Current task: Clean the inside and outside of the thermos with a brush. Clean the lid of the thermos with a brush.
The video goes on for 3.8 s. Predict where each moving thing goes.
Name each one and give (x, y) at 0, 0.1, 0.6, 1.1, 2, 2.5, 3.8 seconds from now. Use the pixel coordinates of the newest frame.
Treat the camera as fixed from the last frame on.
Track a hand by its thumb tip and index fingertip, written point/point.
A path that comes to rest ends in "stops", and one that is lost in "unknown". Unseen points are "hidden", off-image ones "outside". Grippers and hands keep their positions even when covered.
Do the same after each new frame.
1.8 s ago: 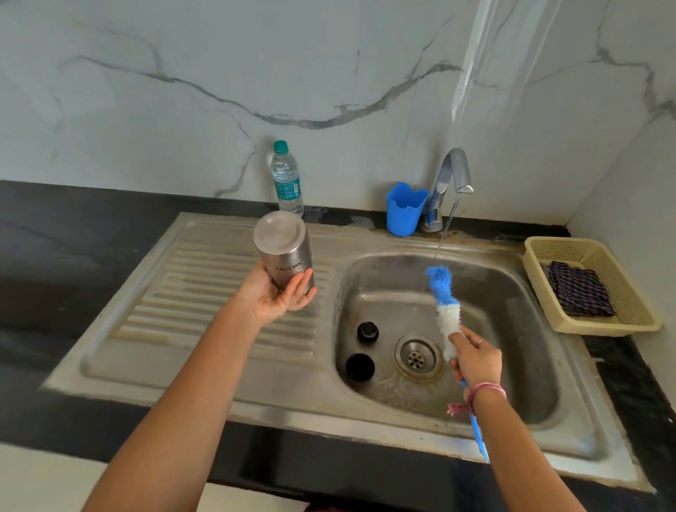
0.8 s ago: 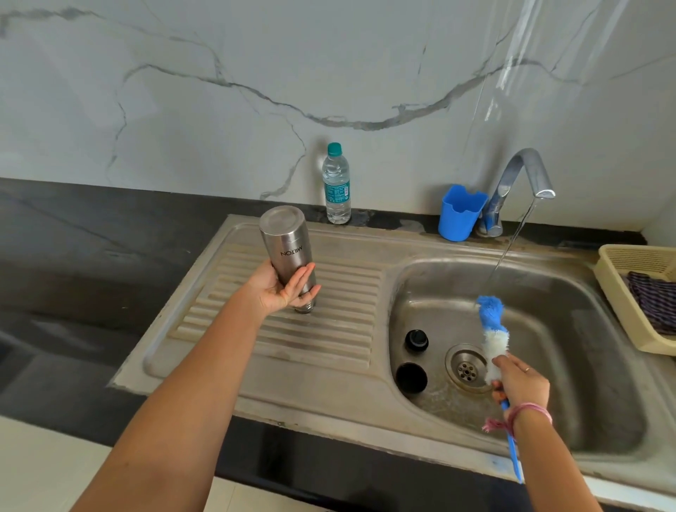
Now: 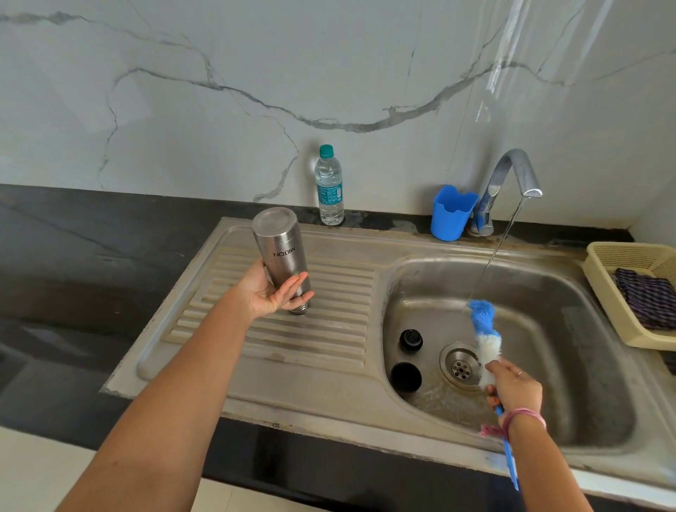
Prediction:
stainless steel thermos: (282, 257) (283, 257) (294, 266) stops
blue and white bottle brush: (490, 359) (490, 358) (501, 363) (524, 364) (547, 361) (550, 362) (510, 320)
steel thermos cup lid: (406, 377) (406, 377) (406, 377) (403, 383) (431, 332) (445, 313) (466, 294)
left hand: (277, 248)/(306, 281) (272, 248)/(303, 286) (315, 322)/(316, 334) (435, 353)/(428, 355) (457, 306)/(453, 315) (464, 289)/(458, 296) (486, 270)/(483, 272)
right hand: (491, 366)/(493, 357) (490, 365)/(493, 357) (501, 371)/(501, 362) (526, 370)/(522, 362) (552, 370)/(549, 361) (554, 374)/(550, 366) (515, 314)/(510, 319)

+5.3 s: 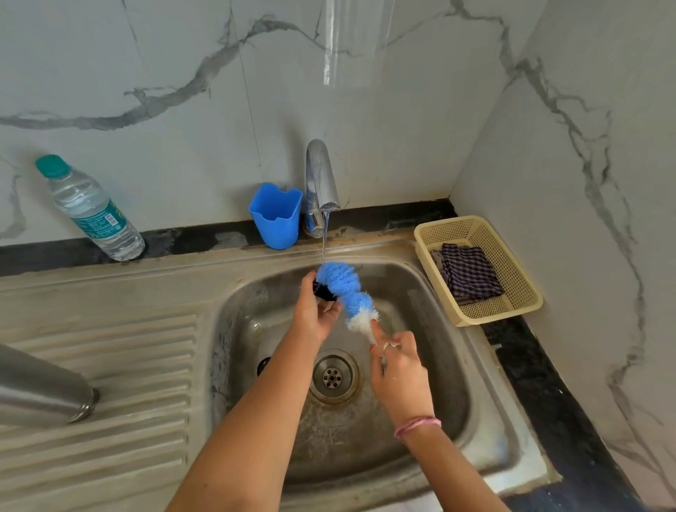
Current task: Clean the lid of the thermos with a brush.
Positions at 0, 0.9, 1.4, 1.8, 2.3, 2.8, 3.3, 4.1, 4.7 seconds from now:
blue and white bottle brush: (365, 324) (357, 305) (355, 304) (364, 303) (361, 310) (355, 318) (370, 327) (356, 333) (355, 333)
steel thermos cup lid: (324, 288) (322, 290) (317, 290) (320, 285) (316, 277) (319, 283) (325, 285) (320, 284) (312, 288)
left hand: (324, 272)/(330, 278) (320, 277)/(326, 282) (317, 276)/(325, 276) (319, 268)/(324, 267) (308, 271)/(327, 270) (313, 268)/(335, 279) (331, 269)/(334, 270) (324, 272)/(325, 269) (316, 277)/(321, 277)
right hand: (373, 351)/(370, 324) (367, 321)/(363, 295) (369, 322)/(362, 298) (377, 319)/(375, 292) (371, 330)/(372, 306) (361, 336)/(367, 312) (377, 345)/(380, 320) (359, 328)/(353, 318) (353, 328)/(348, 327)

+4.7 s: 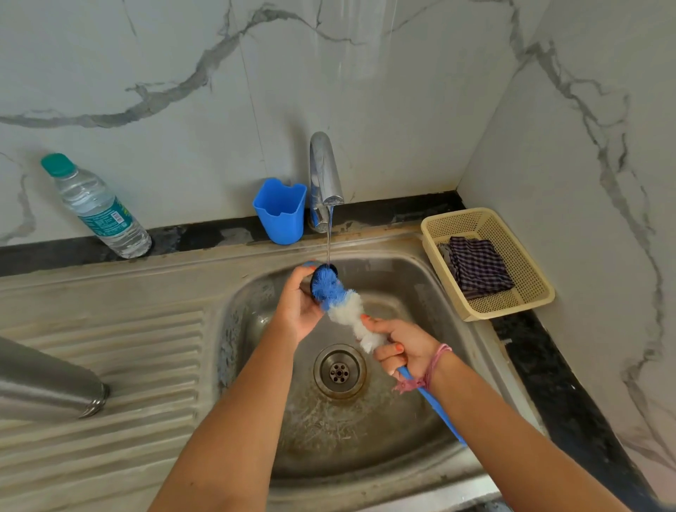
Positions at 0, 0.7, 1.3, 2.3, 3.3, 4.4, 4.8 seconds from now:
blue and white bottle brush: (361, 328) (361, 338) (376, 340) (425, 373) (378, 389) (374, 379) (377, 367)
steel thermos cup lid: (318, 283) (325, 288) (325, 281) (332, 272) (189, 359) (137, 405) (137, 405)
left hand: (322, 272)/(326, 272) (332, 277)/(332, 281) (326, 266)/(333, 271) (354, 286)/(325, 263) (219, 368)/(174, 350) (282, 384)/(265, 354) (271, 377)/(290, 344)
right hand: (359, 323)/(354, 322) (361, 331)/(354, 331) (378, 342)/(370, 344) (429, 378)/(420, 376) (378, 393)/(374, 393) (371, 379)/(370, 383) (376, 366)/(375, 371)

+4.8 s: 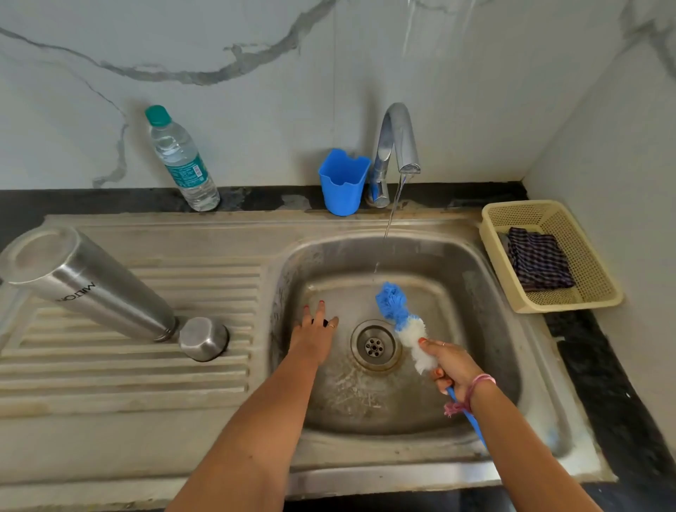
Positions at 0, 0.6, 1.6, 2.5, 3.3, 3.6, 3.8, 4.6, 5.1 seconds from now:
blue and white bottle brush: (418, 344) (429, 341) (450, 337) (416, 305) (417, 295) (406, 285) (407, 277) (425, 268) (422, 268)
black thermos stopper: (322, 323) (337, 310) (360, 279) (364, 266) (368, 260) (356, 262) (361, 259) (386, 248) (382, 249)
left hand: (314, 338)/(333, 311) (348, 303)/(340, 310) (367, 284)/(360, 276) (371, 259)/(369, 252) (375, 252)/(371, 246) (360, 246)/(365, 242) (368, 232)/(362, 238) (383, 241)/(389, 238) (375, 242)/(385, 239)
right hand: (418, 343)/(415, 348) (430, 340)/(427, 344) (454, 339)/(455, 323) (422, 348)/(419, 320) (432, 341)/(426, 306) (426, 324)/(416, 291) (424, 299)/(416, 277) (441, 287)/(437, 278) (439, 289)/(435, 271)

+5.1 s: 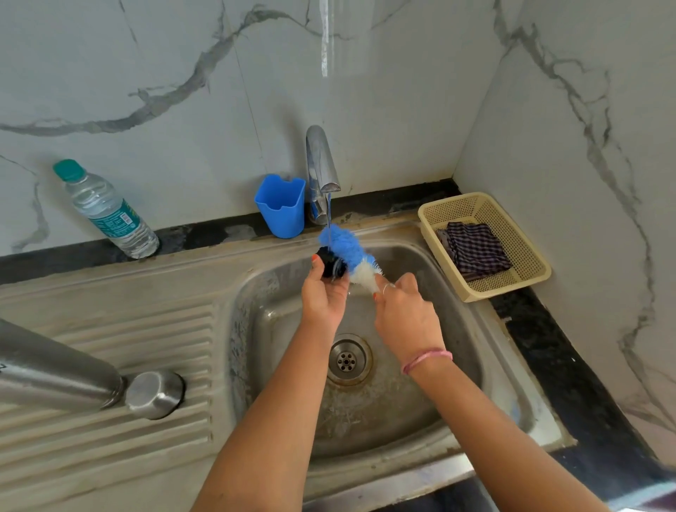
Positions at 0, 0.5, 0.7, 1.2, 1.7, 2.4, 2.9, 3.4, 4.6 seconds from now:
blue and white bottle brush: (367, 278) (361, 290) (362, 285) (365, 295) (373, 302) (368, 302) (364, 299) (366, 304) (397, 324)
right hand: (385, 295)/(381, 278) (375, 308)/(373, 292) (376, 300)/(377, 289) (376, 322)/(374, 297) (377, 308)/(373, 296) (370, 310)/(374, 297) (374, 331)/(372, 303) (376, 324)/(375, 297) (402, 331)/(401, 318)

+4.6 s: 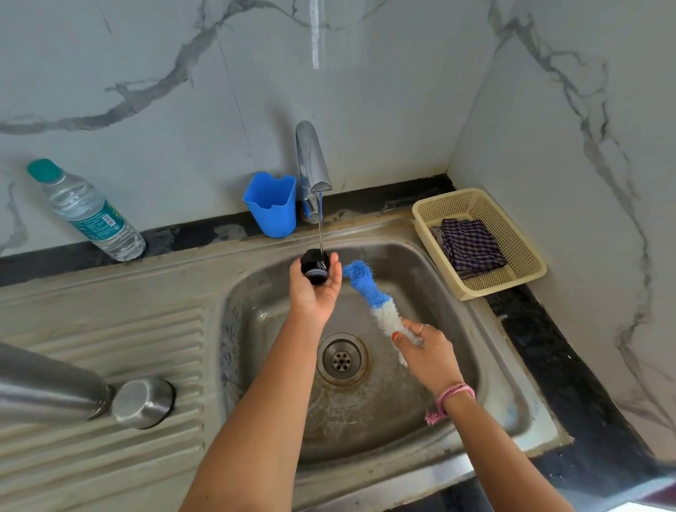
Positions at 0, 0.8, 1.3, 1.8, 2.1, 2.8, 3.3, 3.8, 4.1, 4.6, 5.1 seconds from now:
blue and white bottle brush: (392, 324) (387, 334) (368, 299) (369, 296) (379, 320) (381, 326) (393, 309) (404, 308) (400, 318) (386, 327) (358, 341)
black thermos stopper: (316, 266) (324, 272) (284, 331) (281, 315) (288, 270) (309, 249) (299, 274) (306, 322) (303, 347) (301, 364) (271, 388)
left hand: (305, 257)/(326, 260) (321, 256)/(321, 270) (296, 348)/(281, 318) (295, 334)/(277, 312) (293, 290)/(280, 268) (306, 268)/(309, 245) (291, 289)/(294, 262) (316, 340)/(307, 305) (320, 366)/(302, 330) (321, 379)/(299, 347) (296, 398)/(261, 364)
right hand: (397, 332)/(396, 318) (392, 342)/(390, 329) (374, 304)/(370, 290) (379, 303)/(374, 286) (390, 318)/(396, 334) (389, 323)/(390, 327) (402, 314)/(401, 304) (414, 320)/(413, 303) (409, 331)/(410, 313) (398, 337)/(394, 321) (368, 350)/(365, 339)

